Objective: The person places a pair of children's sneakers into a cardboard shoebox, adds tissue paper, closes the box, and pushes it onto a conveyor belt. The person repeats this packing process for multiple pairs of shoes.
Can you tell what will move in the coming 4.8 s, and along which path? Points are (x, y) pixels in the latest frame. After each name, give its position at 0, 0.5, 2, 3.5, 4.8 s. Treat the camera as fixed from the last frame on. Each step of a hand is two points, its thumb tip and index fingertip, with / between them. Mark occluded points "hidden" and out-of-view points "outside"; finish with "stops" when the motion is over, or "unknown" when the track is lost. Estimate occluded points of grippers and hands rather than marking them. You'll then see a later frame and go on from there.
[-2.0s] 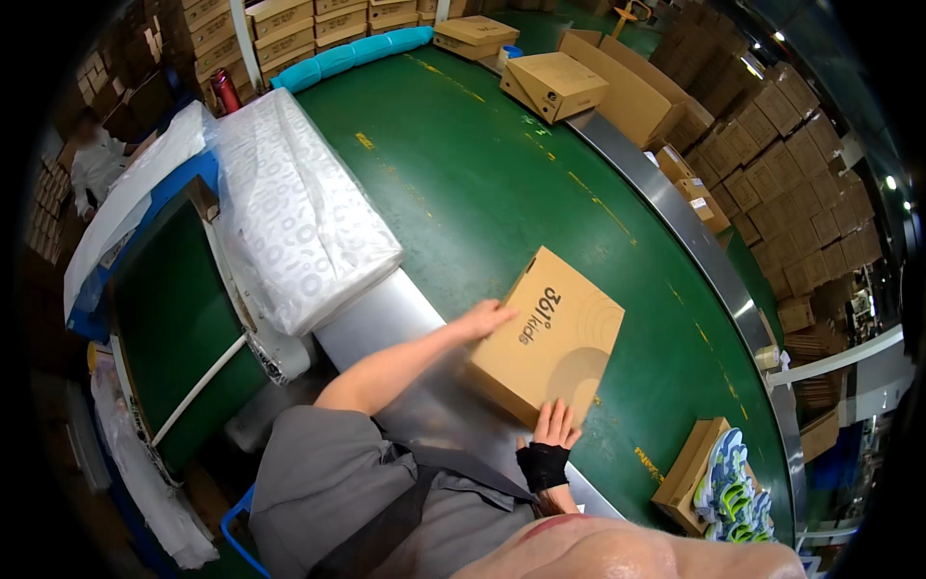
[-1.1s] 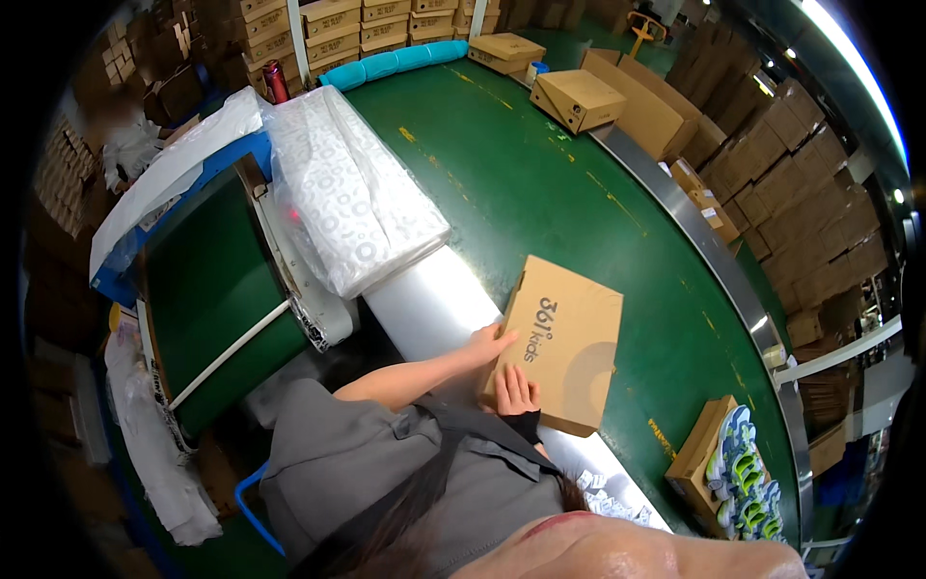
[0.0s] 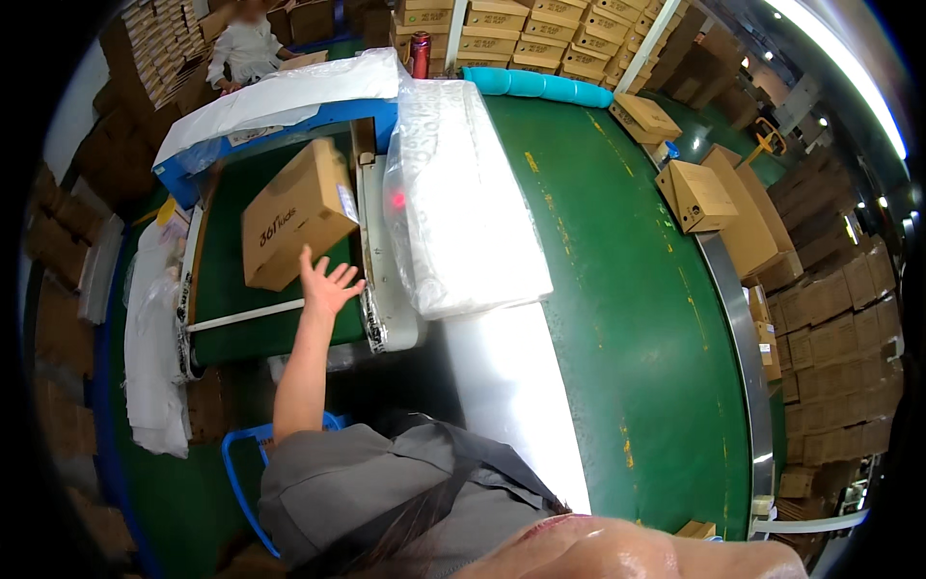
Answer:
brown 361° kids shoebox: (298, 214) (267, 173) hidden hidden hidden
brown 361° kids shoebox: (697, 531) (697, 531) (697, 531) (680, 491) (642, 450)
blue and lime sneaker: hidden hidden (665, 532) (532, 505) (532, 505)
blue and lime sneaker: (711, 562) (711, 562) (684, 541) (560, 488) (560, 488)
small white desiccant packet: hidden hidden (557, 462) (662, 471) (611, 454)
left hand: (311, 246)/(330, 259) (581, 419)/(576, 423) (575, 471)/(568, 476) (675, 494)/(682, 487) (484, 261)/(482, 249)
right hand: (569, 499)/(579, 499) (560, 505)/(567, 505) (647, 557)/(659, 552) (636, 549)/(656, 551) (548, 544)/(550, 545)

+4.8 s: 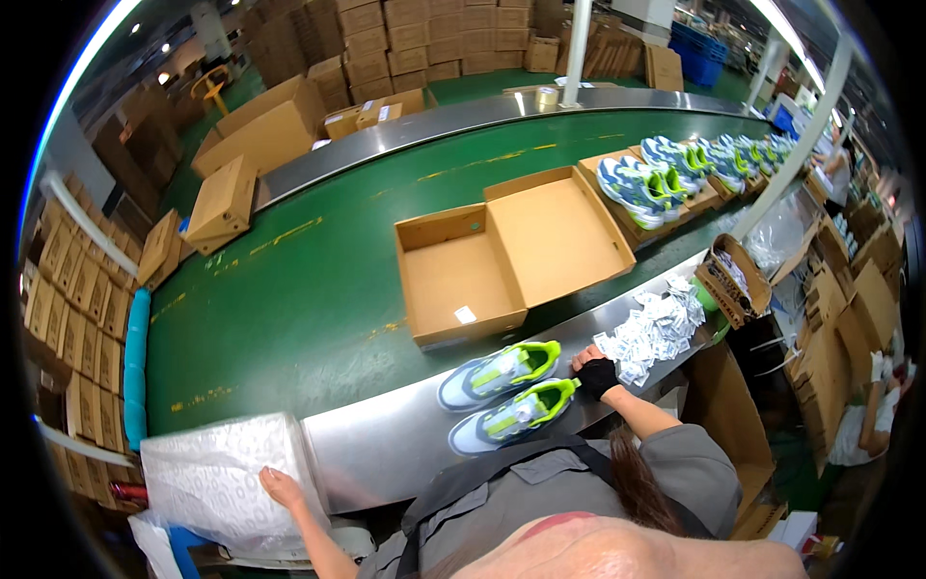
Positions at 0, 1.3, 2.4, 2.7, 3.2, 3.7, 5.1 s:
white patterned tissue sheet: hidden (299, 346) (484, 265) (488, 257) (472, 271) (470, 270) (427, 273)
left hand: (277, 466)/(267, 465) (373, 260)/(373, 253) (347, 377)/(332, 355) (312, 360)/(313, 351) (324, 388)/(311, 370) (333, 358)/(343, 355) (389, 346)/(377, 336)
right hand: (574, 369)/(577, 366) (423, 330)/(410, 313) (629, 246)/(629, 254) (619, 237)/(624, 238) (619, 259)/(622, 265) (551, 436)/(555, 418) (488, 332)/(487, 328)

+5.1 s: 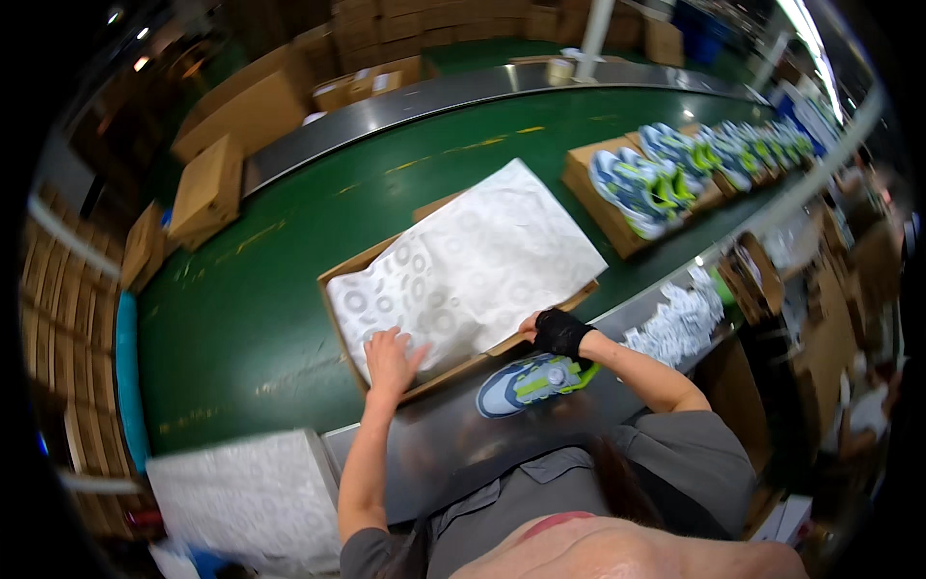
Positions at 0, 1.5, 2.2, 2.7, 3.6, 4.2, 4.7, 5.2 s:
brown 361° kids shoebox: (409, 307) (409, 307) (413, 313) (371, 357) hidden hidden hidden hidden
blue and lime sneaker: (535, 384) (360, 319) hidden hidden hidden hidden hidden hidden
blue and lime sneaker: (625, 194) (625, 194) (625, 194) (625, 194) (625, 194) (603, 210) (546, 349) (516, 441)
blue and lime sneaker: (655, 181) (655, 181) (655, 181) (655, 181) (655, 181) (634, 191) (551, 291) (500, 402)
white patterned tissue sheet: (466, 272) (430, 276) hidden hidden hidden hidden hidden hidden
small white desiccant packet: hidden hidden hidden hidden (461, 399) (429, 426) (421, 370) (474, 363)
left hand: (421, 350)/(405, 339) (360, 323)/(366, 320) (368, 355)/(375, 358) (320, 411)/(334, 392) (457, 411)/(467, 404) (432, 424)/(440, 428) (435, 372)/(442, 374) (475, 363)/(480, 370)
right hand: (530, 334)/(527, 328) (498, 402)/(493, 390) (482, 362)/(457, 341) (461, 402)/(436, 380) (471, 403)/(462, 380) (620, 241)/(622, 214) (594, 368)/(582, 339) (566, 295)/(564, 284)

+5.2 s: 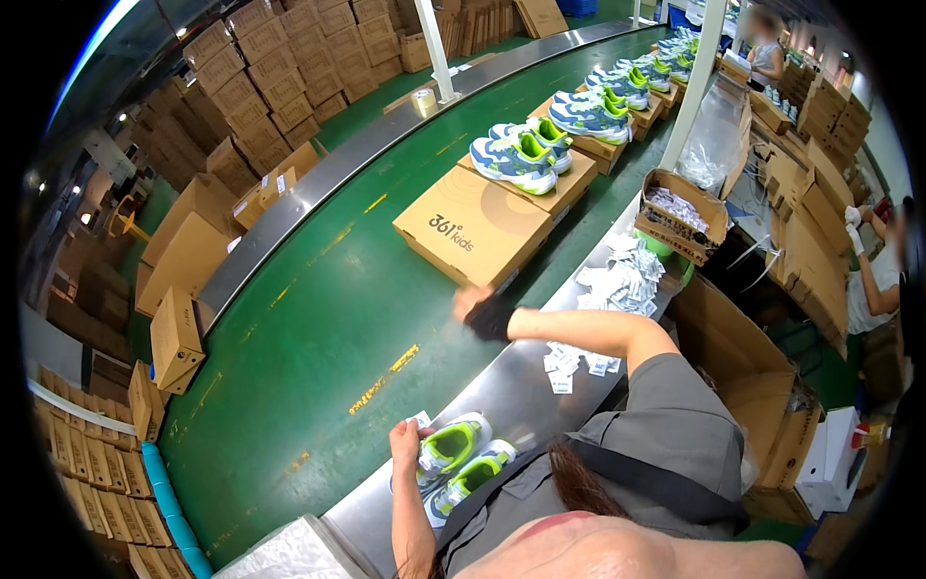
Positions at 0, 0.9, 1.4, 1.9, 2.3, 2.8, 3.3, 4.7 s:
brown 361° kids shoebox: (472, 232) (363, 381) (347, 398) stops
blue and lime sneaker: (472, 482) (472, 482) (472, 482) (472, 482) (472, 482) (472, 482) (472, 482) (329, 409)
white patterned tissue sheet: hidden hidden hidden hidden outside (254, 496) (356, 329) (353, 357)
small white desiccant packet: (421, 420) (392, 427) (392, 427) (392, 427) (392, 427) hidden hidden hidden
left hand: (414, 422)/(421, 427) (371, 426)/(359, 421) (324, 565)/(314, 569) (321, 572)/(316, 574) (328, 577)/outside (258, 486)/(264, 478) (350, 454)/(317, 443) (276, 440)/(280, 431)
right hand: (464, 333)/(460, 323) (540, 364)/(546, 347) (543, 374)/(540, 362) (510, 399)/(505, 387) (459, 389)/(451, 379) (348, 486)/(316, 443) (471, 225)/(480, 225) (340, 438)/(349, 428)

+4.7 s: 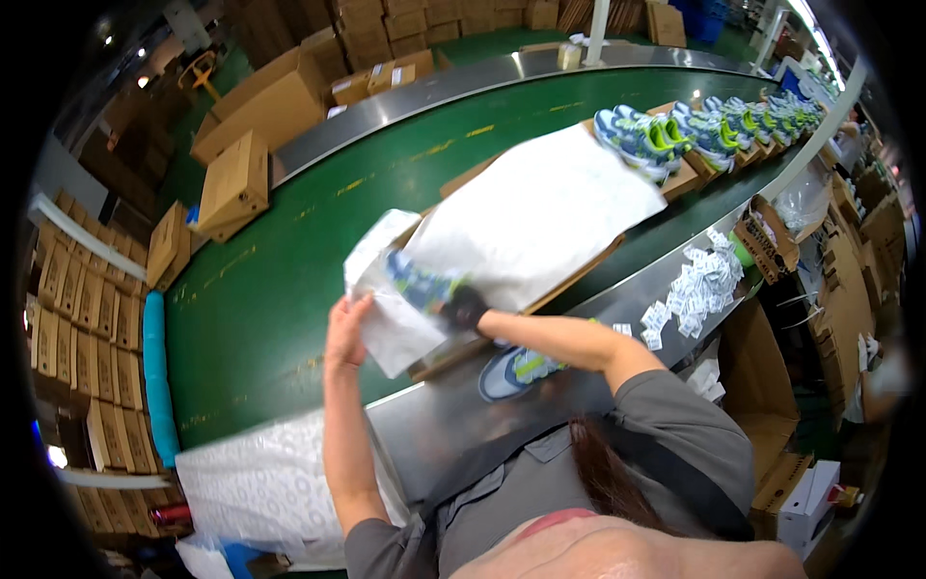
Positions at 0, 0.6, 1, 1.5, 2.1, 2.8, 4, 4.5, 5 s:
brown 361° kids shoebox: (449, 297) (449, 297) (449, 297) (449, 297) (409, 311) (477, 309) (291, 466) hidden hidden
blue and lime sneaker: (524, 371) (524, 371) (539, 363) (393, 295) hidden hidden hidden hidden hidden
blue and lime sneaker: (632, 146) (632, 146) (632, 146) (632, 146) (632, 146) (632, 146) (584, 158) (573, 194) (506, 412)
blue and lime sneaker: (655, 133) (655, 133) (655, 133) (655, 133) (655, 133) (655, 133) (615, 141) (601, 164) (525, 362)
white patterned tissue sheet: (506, 232) (466, 259) (460, 258) (460, 258) hidden hidden hidden hidden hidden
left hand: (371, 297)/(375, 290) (445, 339)/(424, 319) (511, 397)/(491, 354) (392, 299)/(406, 302) (352, 347)/(367, 346) (429, 355)/(428, 348) (348, 479)/(350, 469) (355, 485)/(359, 482) (514, 337)/(501, 338)
right hand: (437, 319)/(443, 313) (580, 281)/(583, 268) (572, 328)/(563, 337) (509, 340)/(509, 333) (469, 333)/(438, 325) (491, 410)/(465, 376) (619, 193)/(621, 165) (613, 211)/(615, 186) (569, 399)/(552, 385)

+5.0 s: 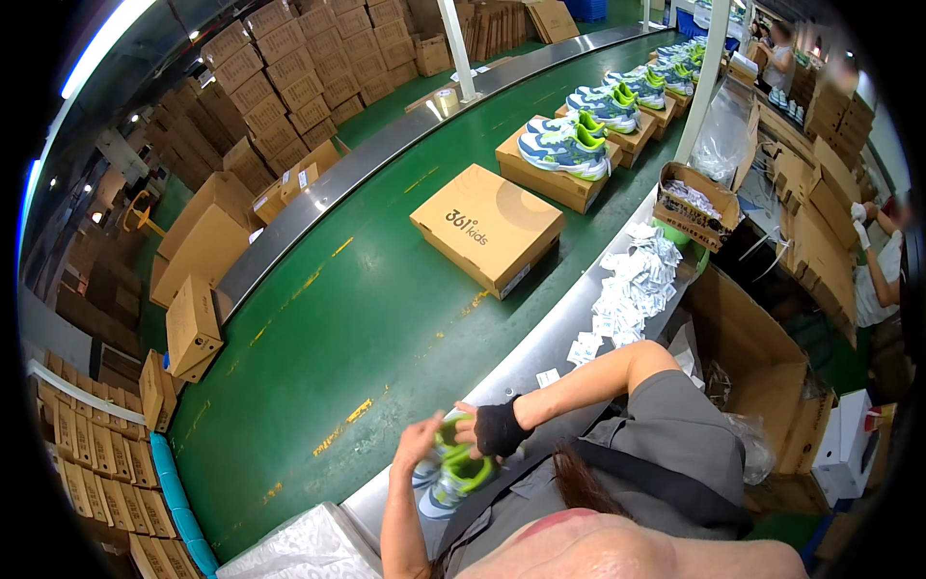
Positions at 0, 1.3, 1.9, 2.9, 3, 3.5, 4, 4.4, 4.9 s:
blue and lime sneaker: (456, 483) (478, 478) (478, 478) (478, 478) (478, 478) (478, 478) (462, 484) (371, 375) (377, 431)
white patterned tissue sheet: hidden hidden (305, 564) (326, 433) (354, 401) (439, 371) (453, 333) (412, 343) (390, 341)
small white desiccant packet: (548, 378) (556, 376) (397, 380) hidden hidden hidden hidden hidden hidden
left hand: (435, 418)/(430, 419) (371, 455)/(367, 450) (347, 567)/(336, 572) (353, 390)/(337, 372) (375, 398)/(351, 380) (335, 460)/(325, 467) (330, 436)/(332, 437) (276, 432)/(277, 437) (329, 402)/(325, 397)
right hand: (507, 461)/(485, 452) (552, 381)/(552, 377) (422, 436)/(416, 415) (402, 348)/(403, 349) (454, 289)/(457, 291) (599, 252)/(605, 254) (495, 476)/(499, 469) (392, 379)/(398, 376) (409, 419)/(398, 404)

